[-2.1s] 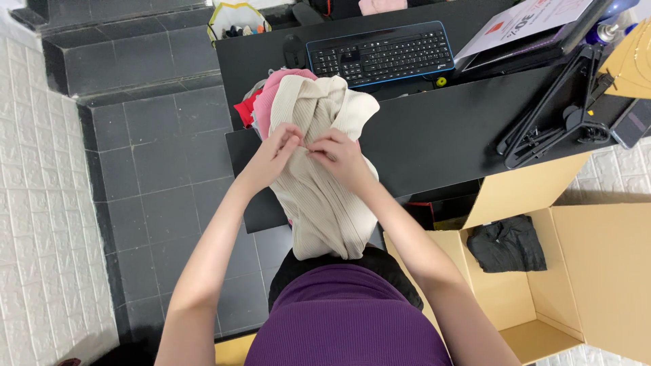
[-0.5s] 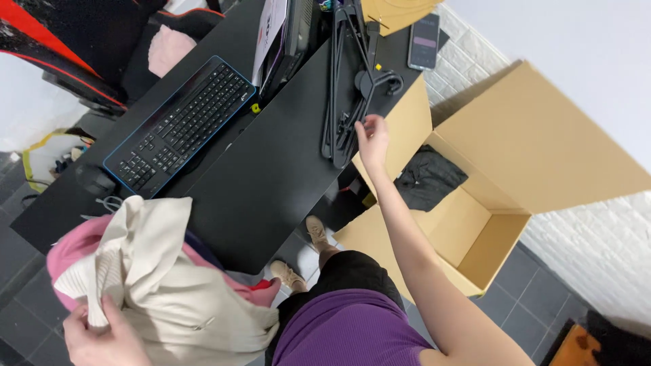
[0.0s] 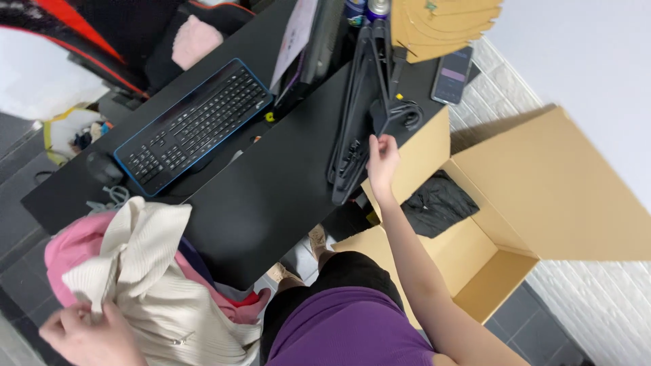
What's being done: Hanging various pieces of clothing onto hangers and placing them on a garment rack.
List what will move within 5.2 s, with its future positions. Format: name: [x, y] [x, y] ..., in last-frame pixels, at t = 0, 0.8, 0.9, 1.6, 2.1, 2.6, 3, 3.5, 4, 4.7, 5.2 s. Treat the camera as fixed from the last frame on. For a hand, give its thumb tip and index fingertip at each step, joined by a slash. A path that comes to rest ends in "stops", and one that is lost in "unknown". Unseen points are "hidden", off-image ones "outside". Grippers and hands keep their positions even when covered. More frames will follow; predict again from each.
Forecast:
cream ribbed zip cardigan: [158, 290] [102, 334] [100, 345] outside outside outside outside outside outside outside outside
black plastic hanger: [366, 114] [239, 194] [224, 200] [131, 253] [126, 334] outside outside outside outside outside outside
left hand: [101, 304]/[86, 308] outside outside outside outside outside outside outside outside outside outside
right hand: [374, 137]/[377, 144] [279, 210]/[274, 204] [263, 211]/[261, 208] [158, 251]/[162, 263] [138, 329]/[152, 321] outside outside outside outside outside outside

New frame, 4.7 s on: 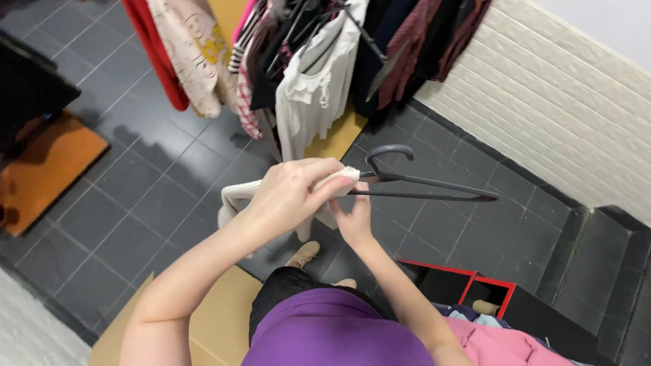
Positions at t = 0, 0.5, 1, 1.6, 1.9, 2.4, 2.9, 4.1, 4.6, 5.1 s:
cream ribbed zip cardigan: [280, 203] [276, 232] [267, 203] [282, 195] [318, 196] [370, 188] [419, 245] outside outside outside
black plastic hanger: [381, 183] [318, 197] [273, 181] [264, 150] [310, 154] [389, 178] [436, 230] outside outside outside
left hand: [349, 179]/[344, 181] [285, 193]/[293, 190] [231, 193]/[234, 194] [229, 159]/[231, 157] [279, 158]/[279, 155] [363, 162]/[360, 161] [422, 197]/[431, 189] [467, 346]/[470, 336] [477, 350]/[476, 343] [473, 353]/[470, 342]
right hand: [327, 194]/[342, 179] [315, 188]/[309, 177] [368, 161]/[366, 150] [403, 148]/[399, 135] [410, 146]/[406, 144] [412, 211]/[419, 207] [436, 305]/[448, 304] outside [465, 343]/[476, 347] [514, 361]/[507, 360]

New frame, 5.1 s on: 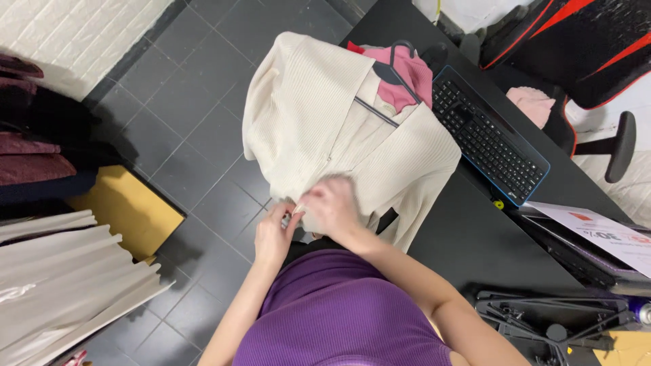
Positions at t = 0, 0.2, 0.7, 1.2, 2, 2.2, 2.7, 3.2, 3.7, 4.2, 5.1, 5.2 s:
cream ribbed zip cardigan: [341, 137] [339, 141] [333, 145] [265, 244] outside outside outside outside outside outside outside outside
black plastic hanger: [387, 79] [387, 79] [386, 79] [298, 254] outside outside outside outside outside outside outside outside
left hand: [304, 215]/[294, 214] [304, 214]/[295, 216] [305, 218]/[294, 214] [138, 288]/[111, 287] outside outside outside outside outside outside outside outside
right hand: [300, 199]/[301, 202] [333, 156]/[339, 154] [425, 120]/[431, 121] [351, 264]/[351, 253] outside outside outside outside outside outside outside outside

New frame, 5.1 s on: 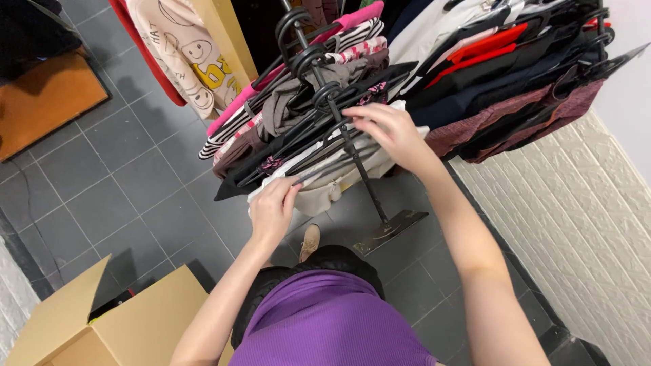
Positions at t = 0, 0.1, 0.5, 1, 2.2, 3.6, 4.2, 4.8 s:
cream ribbed zip cardigan: [336, 178] [334, 174] [330, 155] [333, 157] [329, 143] stops
black plastic hanger: [341, 150] [339, 144] [330, 127] [333, 137] hidden hidden hidden hidden
left hand: [300, 185]/[300, 182] [294, 181]/[297, 178] [290, 165]/[292, 161] [284, 180]/[284, 171] outside outside outside outside
right hand: [357, 122]/[344, 111] [349, 119]/[343, 115] [351, 97]/[345, 100] [362, 126]/[350, 113] outside outside outside outside

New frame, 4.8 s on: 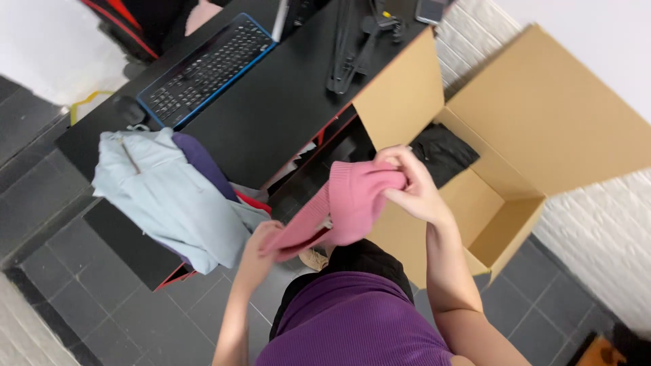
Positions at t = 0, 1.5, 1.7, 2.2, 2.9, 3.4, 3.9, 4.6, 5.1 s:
pink knit top: [341, 203] [340, 87] [348, 83] [350, 51] [383, 245] outside outside outside outside
black plastic hanger: hidden [363, 34] [370, 29] [413, 55] [385, 168] [354, 244] [297, 324] outside outside
left hand: [278, 243]/[283, 236] [313, 165]/[312, 171] [314, 162]/[317, 166] [321, 150]/[321, 146] [344, 210]/[339, 202] [344, 276]/[341, 259] [303, 350]/[296, 361] outside outside
right hand: [375, 195]/[376, 163] [401, 19]/[400, 19] [403, 12]/[402, 15] [453, 13]/[439, 17] [378, 162]/[375, 160] [351, 239]/[349, 237] [299, 326]/[284, 303] [246, 301]/[219, 309] [188, 334]/[181, 341]

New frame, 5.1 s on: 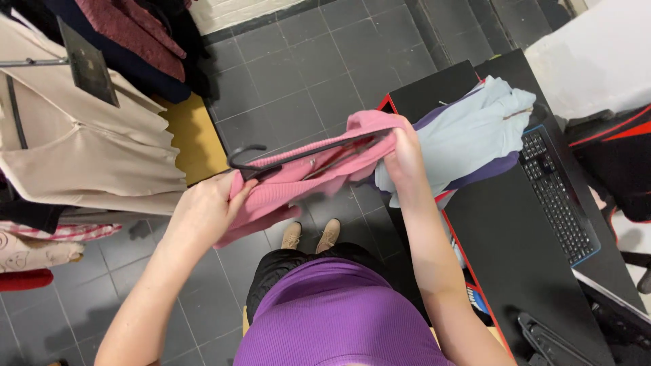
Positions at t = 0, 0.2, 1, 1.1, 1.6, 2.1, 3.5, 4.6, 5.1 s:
pink knit top: [305, 173] [282, 180] [246, 218] [245, 226] [249, 231] [226, 229] outside outside [13, 63]
black plastic hanger: [259, 168] [263, 161] [262, 188] [263, 193] [264, 183] [248, 189] [34, 170] outside hidden
left hand: [252, 186]/[235, 195] [251, 181]/[241, 183] [246, 201]/[240, 208] [249, 206]/[243, 209] [205, 238]/[199, 231] [193, 273]/[173, 274] [79, 233]/[78, 245] [47, 144]/[34, 135] [184, 157]/[193, 152]
right hand: [374, 118]/[374, 112] [379, 144]/[380, 120] [273, 200]/[259, 152] [261, 192]/[245, 189] [266, 164]/[258, 167] [251, 175]/[247, 174] [16, 163]/outside outside [176, 64]/[175, 57]

